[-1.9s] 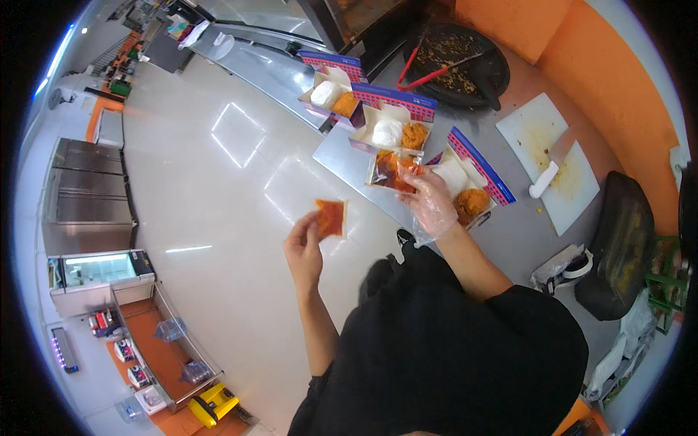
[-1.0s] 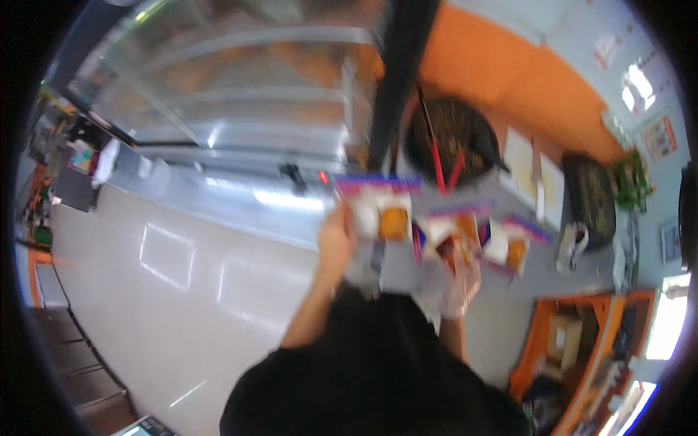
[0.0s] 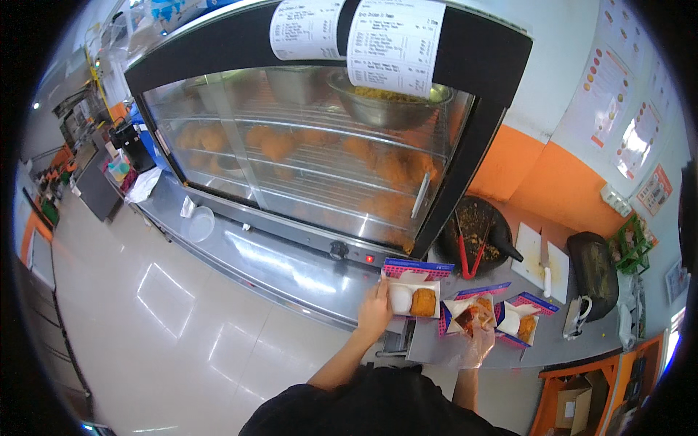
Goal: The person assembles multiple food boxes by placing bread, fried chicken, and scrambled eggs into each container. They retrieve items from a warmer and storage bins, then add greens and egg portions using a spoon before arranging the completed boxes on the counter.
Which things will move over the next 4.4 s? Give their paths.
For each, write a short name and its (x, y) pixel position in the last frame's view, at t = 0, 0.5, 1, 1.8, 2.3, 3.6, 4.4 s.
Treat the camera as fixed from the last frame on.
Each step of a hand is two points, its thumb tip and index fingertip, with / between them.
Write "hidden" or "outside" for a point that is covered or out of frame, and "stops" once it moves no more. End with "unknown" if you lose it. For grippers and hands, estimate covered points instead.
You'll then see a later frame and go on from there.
left hand: (387, 297)/(386, 279) (383, 292)/(385, 281) (378, 299)/(378, 291) (394, 312)/(389, 292) (424, 342)/(420, 337) (366, 93)/(341, 58) (352, 133)/(326, 115)
right hand: (477, 323)/(480, 320) (479, 318)/(478, 320) (462, 315)/(469, 307) (459, 322)/(462, 323) (467, 351)/(469, 350) (439, 417)/(437, 419) (426, 430)/(425, 433)

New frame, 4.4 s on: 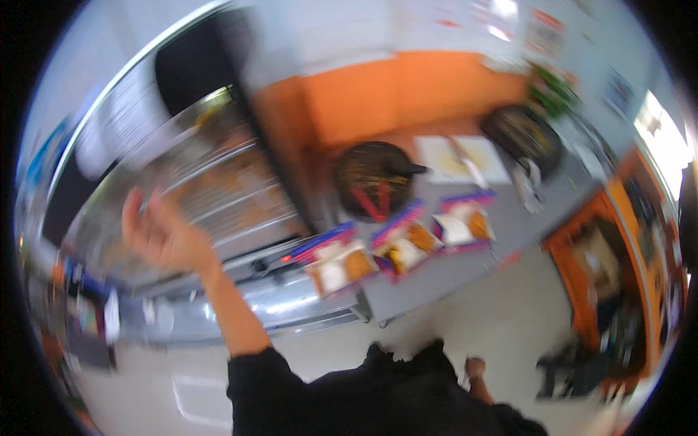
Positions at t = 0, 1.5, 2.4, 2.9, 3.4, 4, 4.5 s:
yellow-orange sauce packet: hidden hidden hidden hidden (567, 104) (578, 132) (564, 211)
yellow-orange sauce packet: hidden hidden hidden hidden (557, 104) (571, 147) (569, 273)
left hand: (156, 193)/(135, 193) (581, 208)/(579, 215) (573, 178)/(567, 182) (572, 179)/(567, 182) (577, 143)/(572, 143) (582, 144)/(576, 142) (580, 260)/(573, 265)
right hand: (465, 362)/(467, 365) (602, 168)/(601, 170) (547, 94)/(544, 96) (537, 90)/(533, 87) (568, 100)/(565, 99) (580, 125)/(573, 127) (568, 206)/(563, 209)

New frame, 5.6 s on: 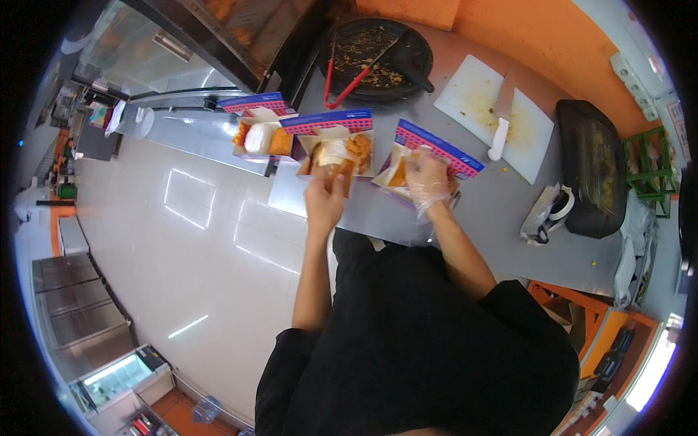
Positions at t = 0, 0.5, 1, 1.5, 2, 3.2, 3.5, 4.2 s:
yellow-orange sauce packet: (334, 171) (325, 198) (314, 199) (370, 209) stops
left hand: (341, 174)/(335, 166) (333, 197)/(337, 192) (323, 203)/(323, 194) (370, 211)/(375, 194) (313, 240)/(310, 225) (252, 156)/(256, 155) (245, 156)/(248, 155) (94, 140)/(97, 142)
right hand: (411, 158)/(413, 155) (414, 169)/(419, 154) (424, 171)/(436, 167) (455, 230)/(467, 221) (462, 227)/(471, 223) (315, 248)/(323, 247) (291, 228)/(296, 222) (126, 158)/(130, 153)

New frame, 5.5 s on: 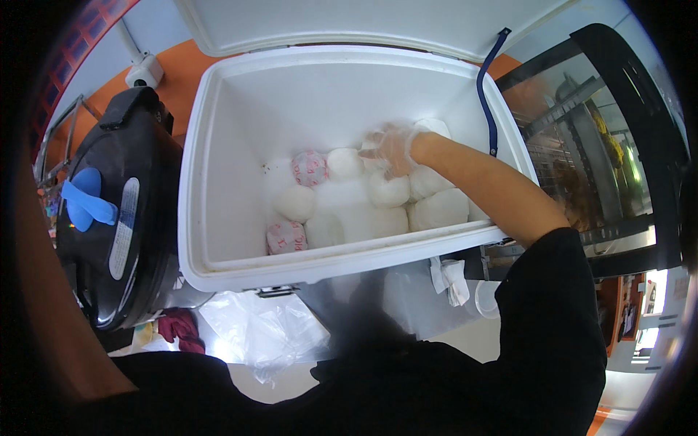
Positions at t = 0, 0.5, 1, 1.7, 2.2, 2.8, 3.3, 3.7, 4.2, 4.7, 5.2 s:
pink and blue cardboard meal box: hidden (129, 48) (198, 261) (533, 323) (586, 298) (618, 281) (626, 260) (621, 249) (614, 240) stops
wrapped white rice ball: (380, 153) (391, 145) (507, 336) (541, 345) (578, 325) (602, 301) (620, 279) (615, 265) (611, 258) (597, 247) (600, 242)
blue cooler lid: (360, 20) outside (442, 69) hidden hidden hidden hidden hidden hidden hidden hidden
left hand: outside outside (96, 169)/(94, 110) (526, 296)/(523, 301) (583, 275)/(581, 280) (605, 258)/(603, 262) (608, 266)/(611, 259) (606, 253)/(611, 247) (599, 255)/(602, 238) stops
right hand: (386, 175)/(369, 155) (395, 160)/(375, 150) (534, 329)/(502, 309) (545, 331)/(539, 333) (581, 313)/(575, 304) (600, 292)/(597, 287) (615, 280)/(614, 269) (611, 261)/(607, 254) (607, 259)/(602, 255) (595, 240)/(593, 238) (595, 226)/(594, 222)

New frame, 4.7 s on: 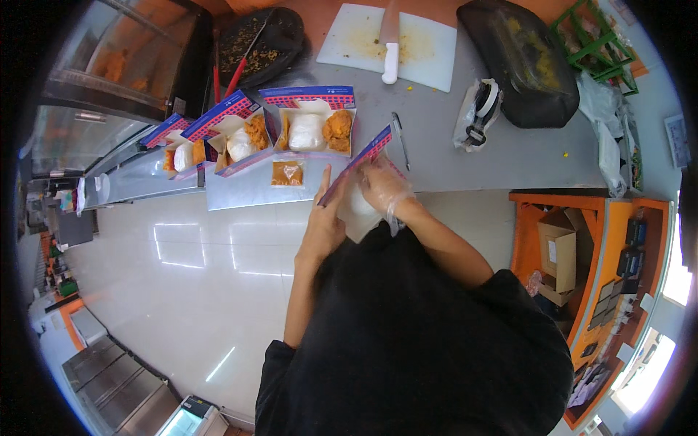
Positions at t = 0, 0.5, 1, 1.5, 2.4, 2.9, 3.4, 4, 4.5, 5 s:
yellow-orange sauce packet: (287, 173) (287, 173) (287, 173) (286, 173) (379, 142) (380, 141) (377, 139) (375, 146) stops
pink and blue cardboard meal box: (365, 187) (379, 182) (420, 146) (411, 141) stops
wrapped white rice ball: (363, 199) (376, 190) (382, 168) (387, 149) hidden hidden (397, 146) stops
sliding glass warmer door: (88, 119) (88, 119) (88, 119) (88, 119) (88, 119) (88, 119) (88, 119) (88, 119) (88, 119) (73, 142)
silver pen: (400, 140) (431, 129) hidden hidden hidden hidden hidden hidden hidden hidden
left hand: (333, 217)/(346, 171) (339, 208)/(361, 172) (380, 144)/(406, 125) (298, 173)/(275, 169) (375, 139)/(371, 130) (379, 151)/(379, 148) (380, 148)/(372, 136) (331, 178)/(326, 170) (107, 118)/(98, 122) (92, 123)/(87, 123)
right hand: (361, 177)/(365, 173) (436, 149)/(431, 139) (399, 164)/(388, 143) (396, 167)/(377, 156) (395, 164)/(385, 154) (399, 162)/(388, 150) (413, 159)/(410, 148) (443, 218)/(442, 225) (255, 173)/(249, 169) (125, 142)/(118, 134)

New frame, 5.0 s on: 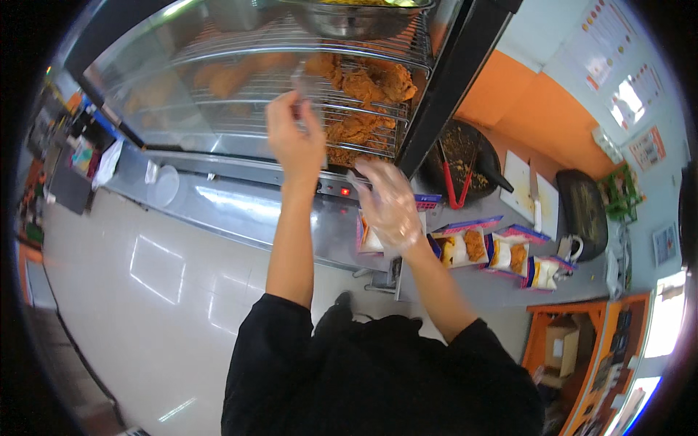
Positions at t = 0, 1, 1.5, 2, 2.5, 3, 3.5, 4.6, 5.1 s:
sliding glass warmer door: (240, 93) (194, 77) (195, 71) (219, 89) (195, 94) (172, 68) (168, 76) (295, 93) (335, 100)
fried chicken piece: hidden (331, 62) (331, 62) (331, 62) (331, 62) (331, 62) (295, 67) (450, 307) (554, 285)
left hand: (307, 102)/(298, 93) (262, 98)/(255, 94) (263, 101)/(254, 97) (274, 86)/(265, 82) (250, 91)/(238, 90) (224, 98)/(213, 98) (211, 100)/(204, 102) (339, 126)/(328, 106) (373, 135)/(355, 112)
right hand: (366, 181)/(365, 164) (370, 122)/(379, 114) (355, 126)/(371, 117) (384, 120)/(392, 117) (356, 121)/(365, 110) (341, 153)/(338, 148) (285, 69)/(282, 55) (457, 304)/(450, 292) (550, 283)/(554, 278)

